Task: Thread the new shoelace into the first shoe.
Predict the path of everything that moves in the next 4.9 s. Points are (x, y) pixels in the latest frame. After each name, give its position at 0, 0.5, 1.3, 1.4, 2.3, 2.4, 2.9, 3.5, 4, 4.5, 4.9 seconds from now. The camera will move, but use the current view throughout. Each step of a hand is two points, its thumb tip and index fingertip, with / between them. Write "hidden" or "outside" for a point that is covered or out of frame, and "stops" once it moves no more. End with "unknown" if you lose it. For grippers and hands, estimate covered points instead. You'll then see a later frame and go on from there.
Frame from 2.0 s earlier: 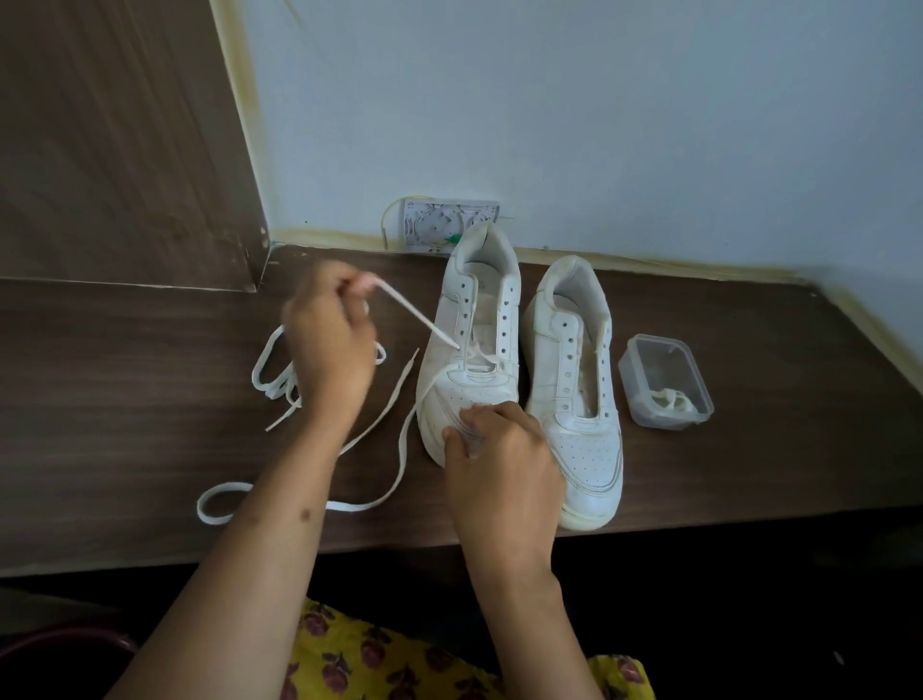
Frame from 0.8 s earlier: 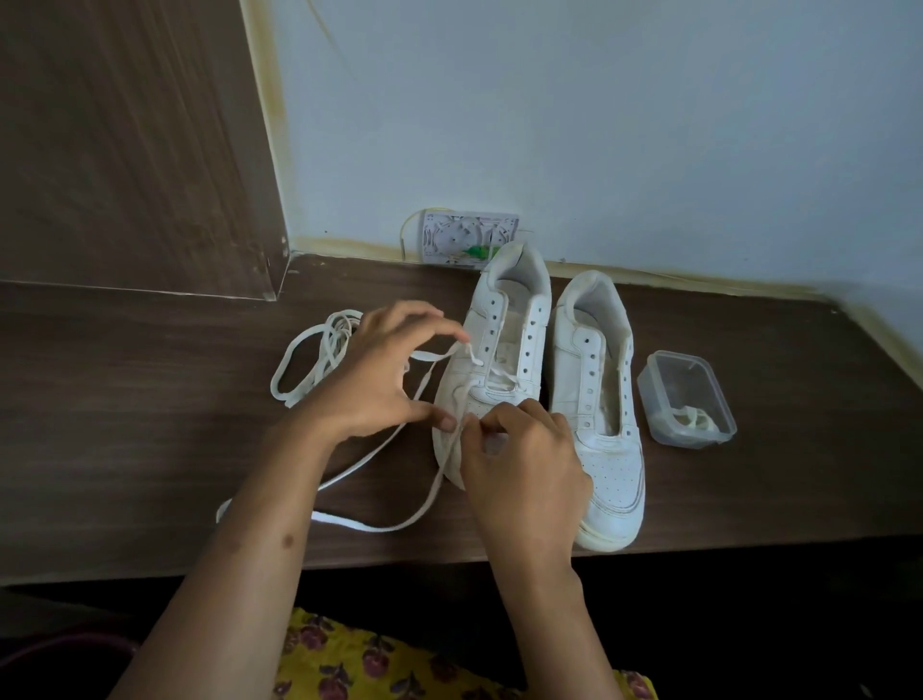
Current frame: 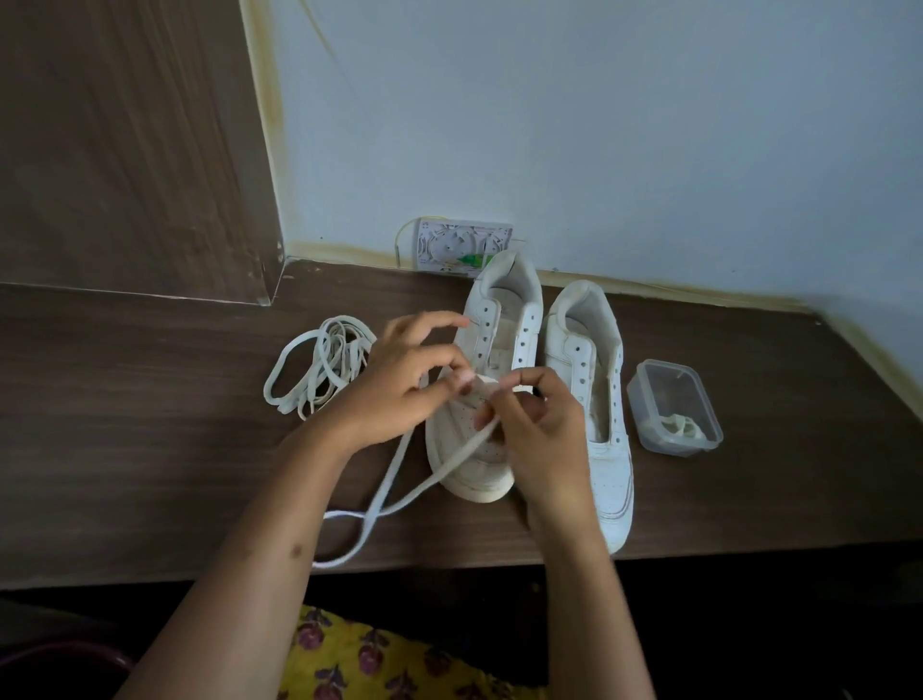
white sneaker: (487, 372) (473, 380) (469, 379) (469, 379) (469, 379) (469, 379) (469, 379) (465, 379) (471, 389) (473, 396) (471, 399)
white flat shoelace: (469, 419) (491, 342) (446, 348) (436, 346) (493, 360) (497, 355) (427, 349) (465, 361) (473, 385) stops
left hand: (476, 379)/(471, 392) (383, 283)/(388, 310) (375, 298)/(383, 288) (327, 284)/(331, 279) (521, 359)/(523, 336) (518, 356)/(522, 330) (410, 285)/(418, 271) (467, 361)/(477, 347) (496, 385)/(499, 374) (497, 390)/(491, 381) (491, 398)/(491, 388)
right hand: (495, 385)/(494, 390) (624, 368)/(610, 362) (538, 388)/(528, 386) (547, 391)/(536, 388) (526, 357)/(538, 350) (523, 353)/(536, 351) (487, 364)/(492, 381) (480, 364)/(505, 391) (529, 387)/(506, 386) (518, 391)/(509, 391) (505, 393)/(506, 390)

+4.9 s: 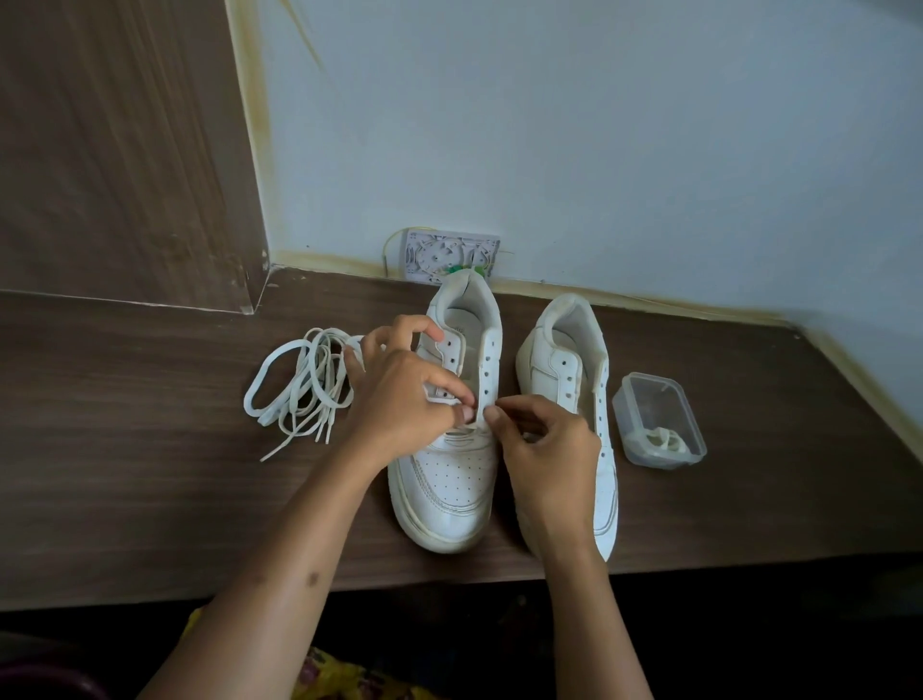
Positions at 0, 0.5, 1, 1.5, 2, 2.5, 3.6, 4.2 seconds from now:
white flat shoelace: (454, 403) (459, 402) (461, 406) (458, 410) (474, 407) (458, 410) (506, 409) (507, 403)
left hand: (477, 410)/(477, 401) (483, 402)/(479, 396) (474, 406)/(485, 398) (489, 411)/(488, 401) (457, 376)/(474, 372) (402, 364)/(455, 324) (465, 358)/(461, 336) (463, 357)/(462, 334)
right hand: (491, 406)/(492, 403) (487, 420)/(496, 407) (474, 407)/(489, 421) (496, 414)/(496, 403) (539, 395)/(536, 395) (480, 405)/(490, 402) (639, 398)/(657, 402) (609, 387)/(617, 398)

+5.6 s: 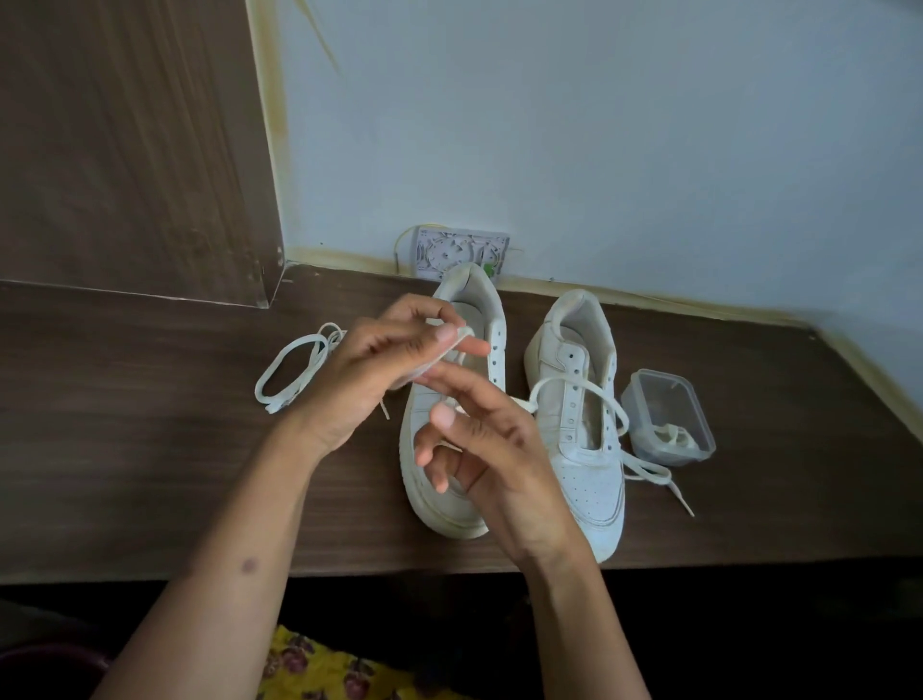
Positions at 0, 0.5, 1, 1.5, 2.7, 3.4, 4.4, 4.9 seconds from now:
white flat shoelace: (522, 401) (478, 364) (489, 412) (457, 380) (461, 405) (458, 408) (494, 392) (479, 393)
left hand: (458, 328)/(478, 346) (380, 283)/(394, 306) (491, 378)/(488, 360) (373, 297)/(362, 272) (480, 369)/(482, 363) (476, 387)/(473, 378) (467, 342)/(481, 337) (448, 343)/(475, 331)
right hand: (424, 414)/(408, 370) (570, 378)/(550, 391) (491, 378)/(477, 386) (523, 388)/(509, 390) (487, 365)/(504, 350) (469, 389)/(497, 370) (537, 375)/(533, 376) (488, 387)/(495, 380)

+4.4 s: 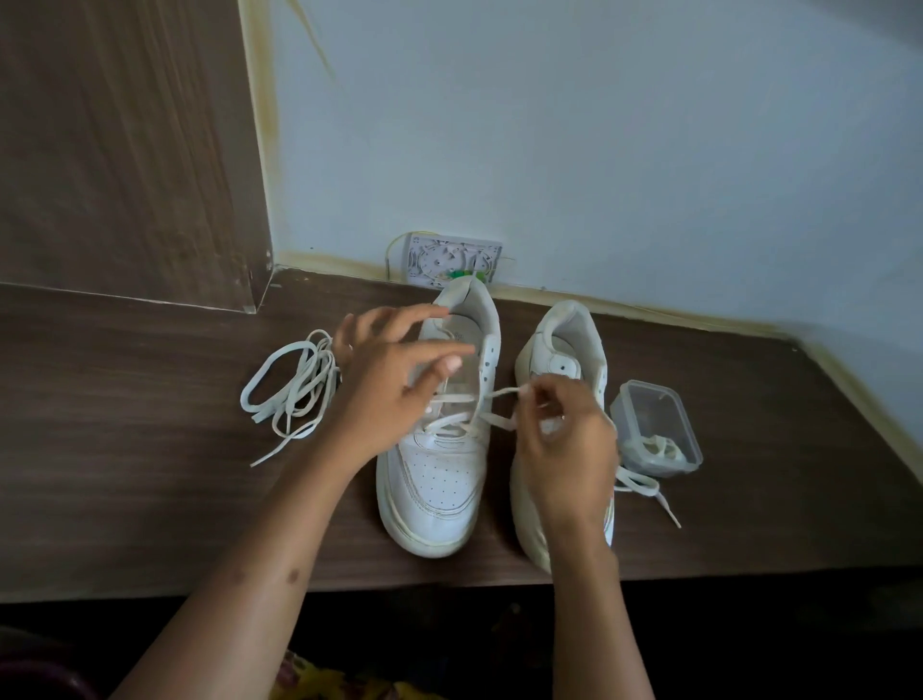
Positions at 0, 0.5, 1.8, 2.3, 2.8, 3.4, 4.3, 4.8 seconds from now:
white flat shoelace: (486, 404) (470, 404) (471, 414) (506, 404) (492, 419) (553, 401) (538, 386) (499, 365)
left hand: (460, 354)/(474, 349) (440, 354)/(468, 343) (440, 360)/(464, 340) (436, 361)/(464, 341) (444, 347)/(458, 336) (547, 438)/(551, 422) (534, 388)/(531, 393) (413, 295)/(423, 330)
right hand: (529, 388)/(525, 389) (480, 399)/(487, 392) (487, 401)/(491, 398) (584, 398)/(588, 383) (487, 474)/(489, 483) (551, 382)/(616, 313) (552, 377)/(609, 326) (608, 385)/(646, 379)

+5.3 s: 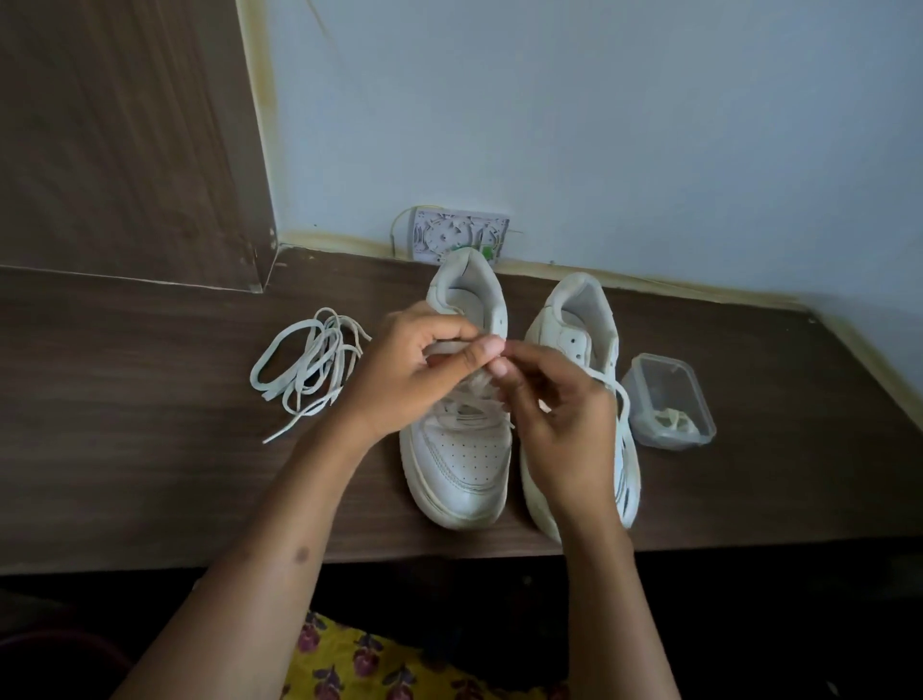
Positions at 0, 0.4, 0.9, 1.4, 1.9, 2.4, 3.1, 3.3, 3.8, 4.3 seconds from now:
white flat shoelace: (487, 378) (522, 362) (550, 362) (491, 373) (461, 375) (467, 382) (467, 379) (473, 378) (458, 375) (470, 379)
left hand: (503, 341)/(500, 364) (449, 320)/(456, 344) (486, 361)/(495, 311) (442, 384)/(470, 340) (439, 384)/(446, 351) (452, 385)/(445, 356) (311, 285)/(289, 272) (456, 370)/(436, 356) (296, 280)/(288, 285) (379, 290)/(375, 296)
right hand: (501, 361)/(495, 345) (641, 362)/(632, 357) (478, 373)/(474, 331) (486, 371)/(477, 352) (467, 364)/(467, 354) (475, 369)/(478, 337) (478, 412)/(490, 426) stops

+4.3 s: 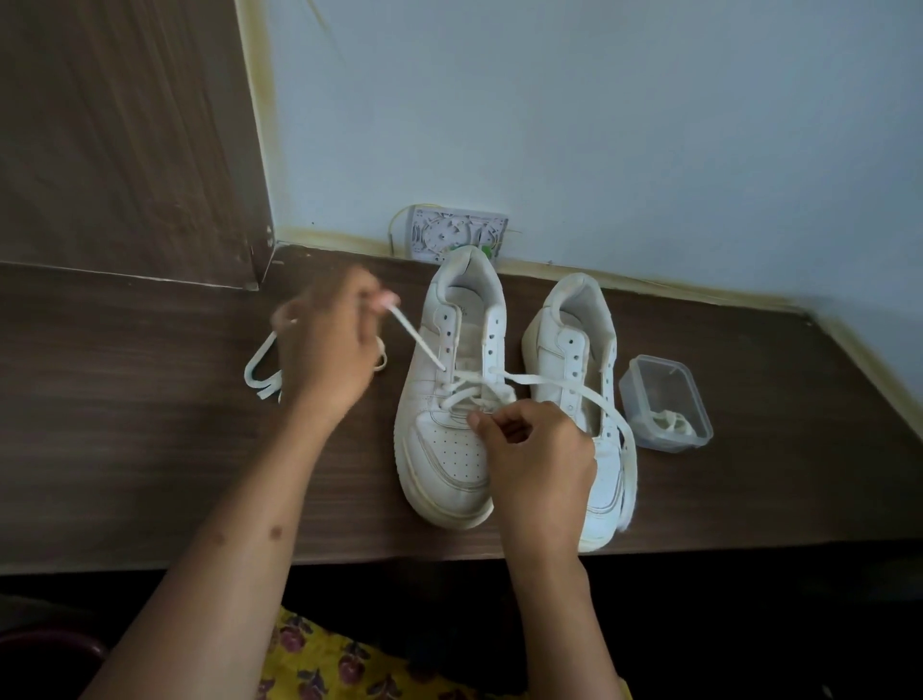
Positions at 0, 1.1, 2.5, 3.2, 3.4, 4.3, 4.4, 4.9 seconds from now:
white flat shoelace: (469, 380) (474, 380) (504, 362) (493, 365) (490, 360) (465, 373) (466, 362) (470, 363)
left hand: (377, 289)/(374, 296) (396, 313)/(396, 298) (518, 373)/(502, 306) (493, 356)/(496, 312) (492, 362)/(496, 318) (480, 339)/(483, 309) (457, 321)/(479, 304) (443, 349)/(474, 329)
right hand: (473, 411)/(486, 425) (534, 414)/(524, 362) (536, 339)/(586, 285) (527, 348)/(530, 318) (516, 358)/(504, 345) (481, 358)/(476, 336) (479, 360)/(474, 344) (488, 357)/(482, 345)

